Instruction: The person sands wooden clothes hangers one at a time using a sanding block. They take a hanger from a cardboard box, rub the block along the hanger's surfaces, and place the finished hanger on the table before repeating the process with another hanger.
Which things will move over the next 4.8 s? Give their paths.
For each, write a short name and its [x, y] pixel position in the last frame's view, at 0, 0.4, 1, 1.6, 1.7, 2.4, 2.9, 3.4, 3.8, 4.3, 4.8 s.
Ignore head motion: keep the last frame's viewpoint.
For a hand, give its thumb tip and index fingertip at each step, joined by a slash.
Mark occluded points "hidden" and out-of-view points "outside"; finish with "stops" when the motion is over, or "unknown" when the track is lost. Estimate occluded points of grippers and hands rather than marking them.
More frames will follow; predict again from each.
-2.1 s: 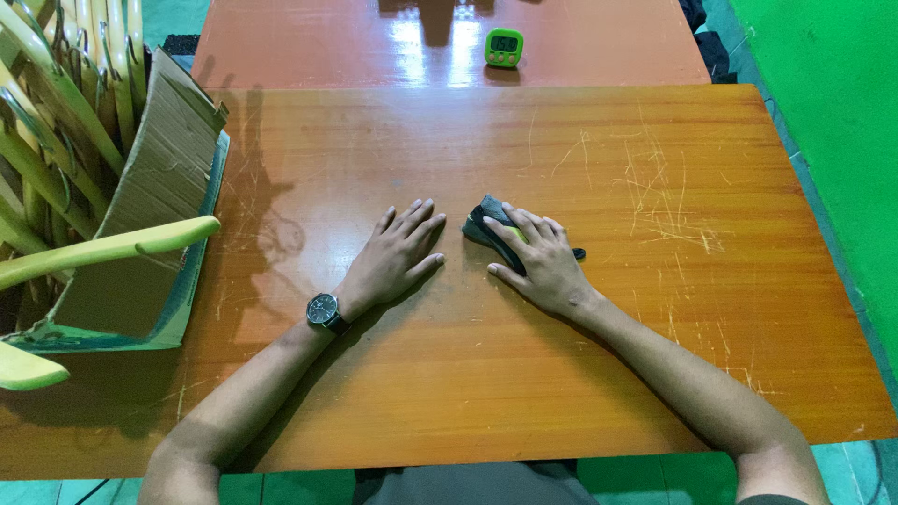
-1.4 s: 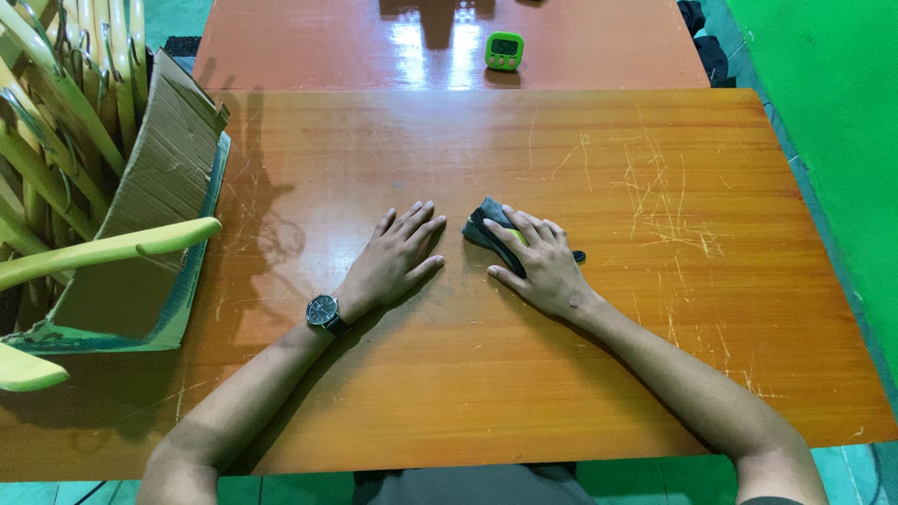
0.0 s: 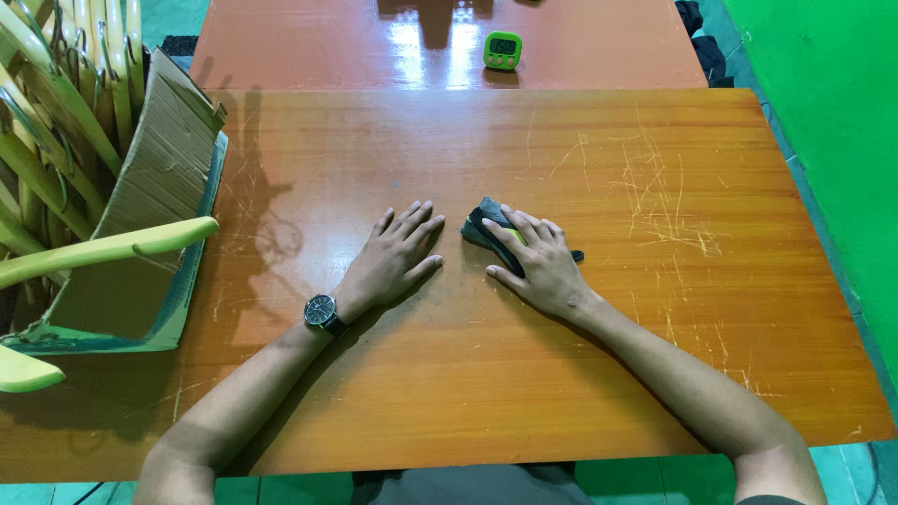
pale yellow wooden hanger: [84, 252] [84, 252] [84, 252] [5, 217] outside [466, 123] [475, 169] [480, 175] [494, 190] [501, 192] [501, 191]
dark grey and yellow sanding block: [507, 237] [507, 237] [507, 237] [507, 237] [507, 237] [507, 237] [507, 237] [512, 239] [496, 232] [492, 230] [485, 234]
left hand: [440, 259]/[437, 215] [439, 259]/[436, 215] [410, 287]/[407, 238] [408, 292]/[401, 269] [410, 288]/[404, 244] [430, 301]/[446, 276] [410, 245]/[410, 207] [416, 254]/[421, 221] [439, 281]/[446, 245] [452, 310]/[449, 244] [463, 306]/[442, 231]
right hand: [488, 272]/[488, 220] [486, 272]/[488, 220] [191, 276]/[133, 211] [152, 194]/[80, 182] [161, 187]/[101, 162] [575, 180]/[559, 163] [575, 192]/[562, 182] [498, 269]/[490, 228] [502, 247]/[490, 220] [488, 254]/[474, 226] [488, 254]/[471, 231]

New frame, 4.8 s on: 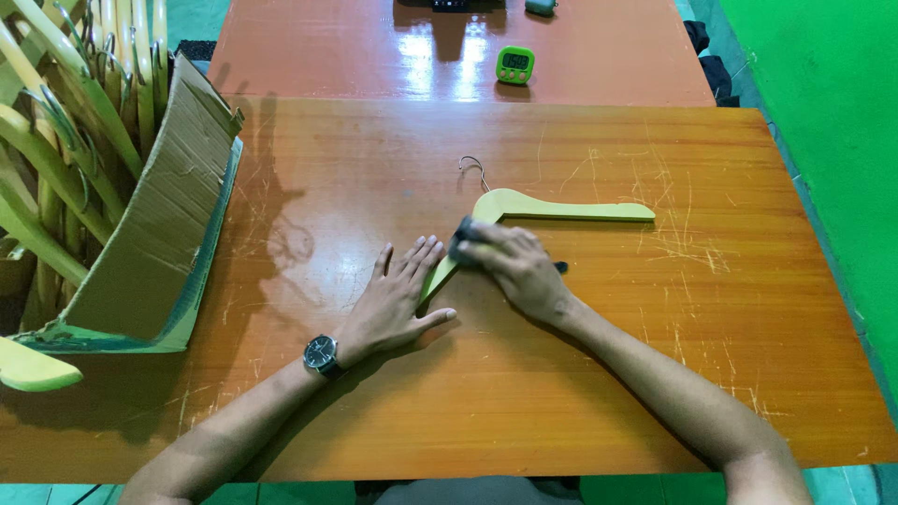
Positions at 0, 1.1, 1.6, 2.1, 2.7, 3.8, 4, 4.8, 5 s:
dark grey and yellow sanding block: [481, 245] [475, 252] [489, 238] [484, 242] [472, 257] [466, 273] [482, 244] [468, 264] [480, 245]
right hand: [484, 265]/[467, 242] [480, 271]/[462, 250] [488, 260]/[472, 233] [479, 268]/[465, 244] [470, 283]/[456, 261] [466, 299]/[445, 286] [479, 268]/[460, 250] [467, 291]/[448, 277] [474, 273]/[457, 255]

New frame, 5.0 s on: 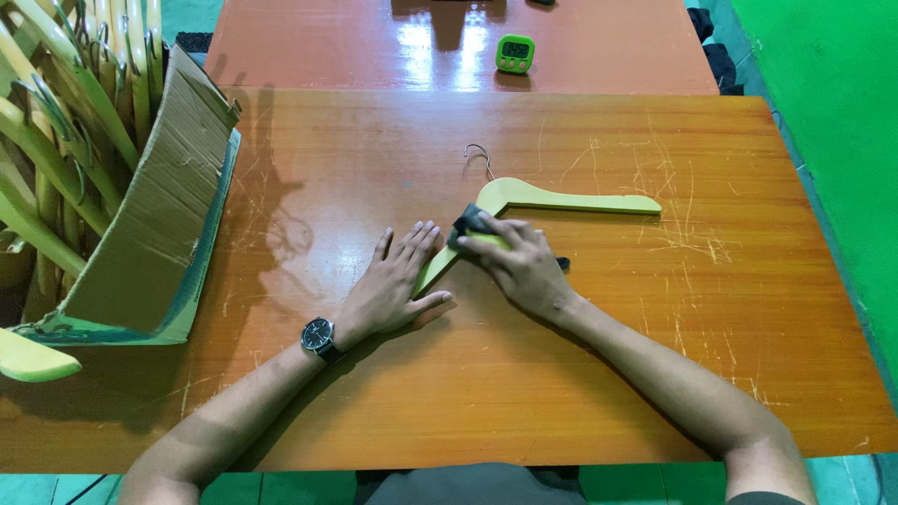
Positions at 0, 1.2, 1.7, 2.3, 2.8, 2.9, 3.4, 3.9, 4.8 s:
dark grey and yellow sanding block: [483, 236] [472, 247] [487, 233] [484, 232] [472, 244] [465, 263] [467, 262] [478, 244] [474, 250]
right hand: [477, 264]/[460, 245] [471, 272]/[454, 255] [485, 256]/[465, 235] [477, 260]/[461, 239] [470, 270]/[456, 249] [465, 292]/[447, 272] [465, 287]/[449, 266] [476, 269]/[461, 246] [470, 276]/[454, 258]

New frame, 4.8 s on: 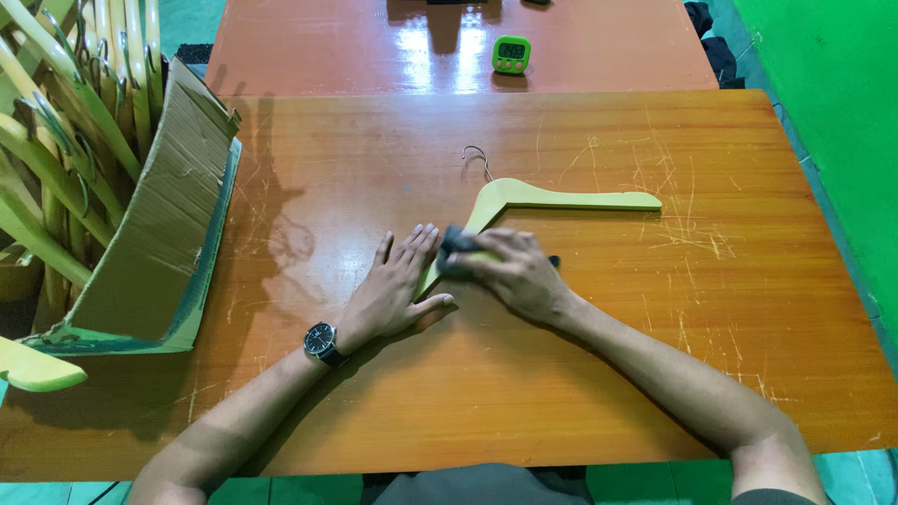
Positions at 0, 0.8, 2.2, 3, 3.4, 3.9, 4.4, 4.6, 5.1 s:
dark grey and yellow sanding block: [473, 252] [481, 236] [492, 224] [498, 220] [502, 213] [499, 218] [499, 214] [501, 212] [495, 225]
left hand: [453, 303]/[429, 231] [452, 300]/[430, 230] [451, 300]/[443, 235] [450, 300]/[444, 239] [449, 301]/[444, 240] [449, 301]/[443, 240] [452, 301]/[445, 239] [454, 310]/[444, 240] [452, 320]/[449, 250]
right hand: [470, 278]/[453, 260] [477, 265]/[465, 245] [492, 246]/[474, 227] [498, 236]/[481, 216] [499, 238]/[484, 214] [499, 238]/[482, 215] [501, 234]/[484, 213] [499, 236]/[484, 215] [495, 241]/[478, 222]

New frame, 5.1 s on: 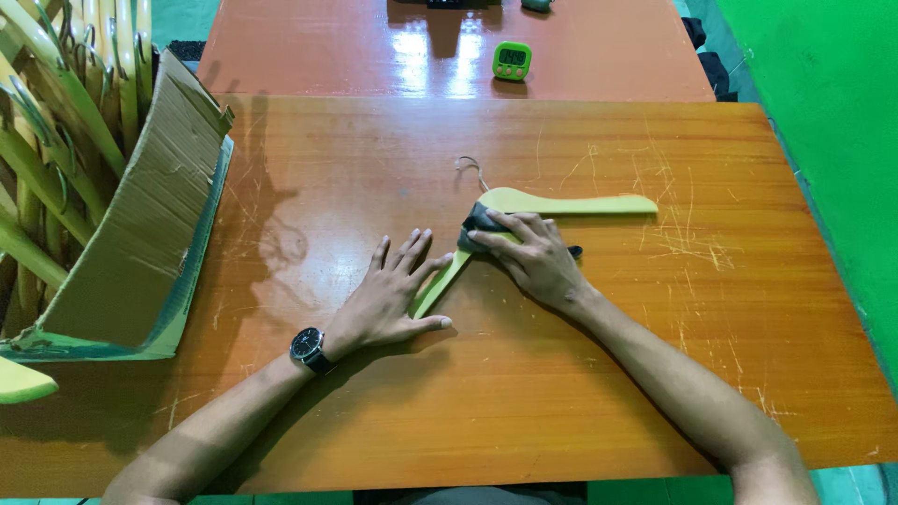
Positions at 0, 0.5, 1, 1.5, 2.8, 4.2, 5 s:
pale yellow wooden hanger: [500, 199] [483, 213] [452, 230] [459, 229] [456, 235] stops
dark grey and yellow sanding block: [494, 233] [518, 213] [490, 234] [502, 219] [494, 230] stops
left hand: [449, 328]/[446, 257] [431, 329]/[436, 266] [450, 335]/[465, 269] [442, 309]/[445, 250] [449, 339]/[451, 258] [442, 302]/[420, 225] [451, 315]/[459, 267]
right hand: [493, 248]/[477, 229] [512, 228]/[504, 202] [492, 252]/[475, 230] [504, 234]/[491, 208] [489, 248]/[477, 224] [489, 256]/[472, 233] [494, 251]/[480, 225]

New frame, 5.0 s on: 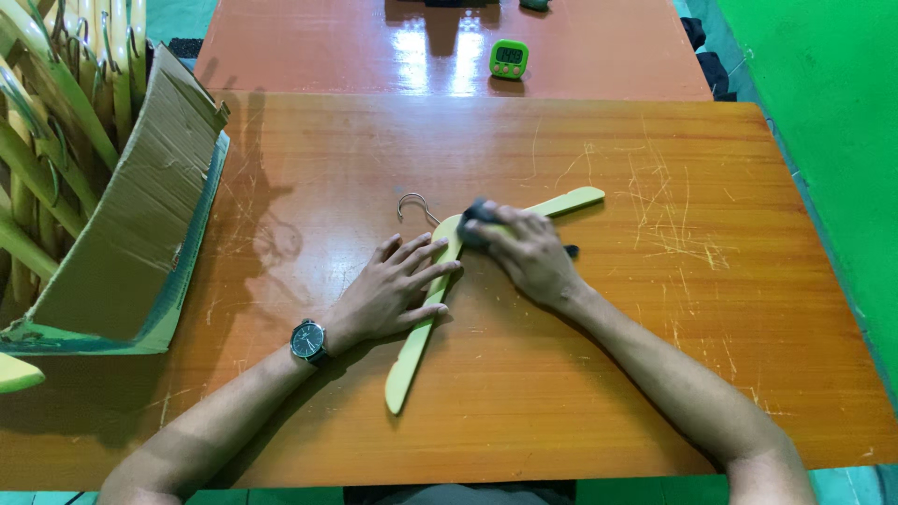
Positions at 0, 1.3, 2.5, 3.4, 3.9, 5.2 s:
dark grey and yellow sanding block: [490, 229] [528, 209] [520, 214] [532, 206] [528, 206] [521, 209]
left hand: [448, 313]/[457, 265] [444, 304]/[434, 241] stops
right hand: [492, 249]/[478, 223] [524, 228]/[517, 199] [523, 233]/[516, 202] [529, 221]/[525, 191] [525, 223]/[521, 191] [521, 226]/[517, 196]

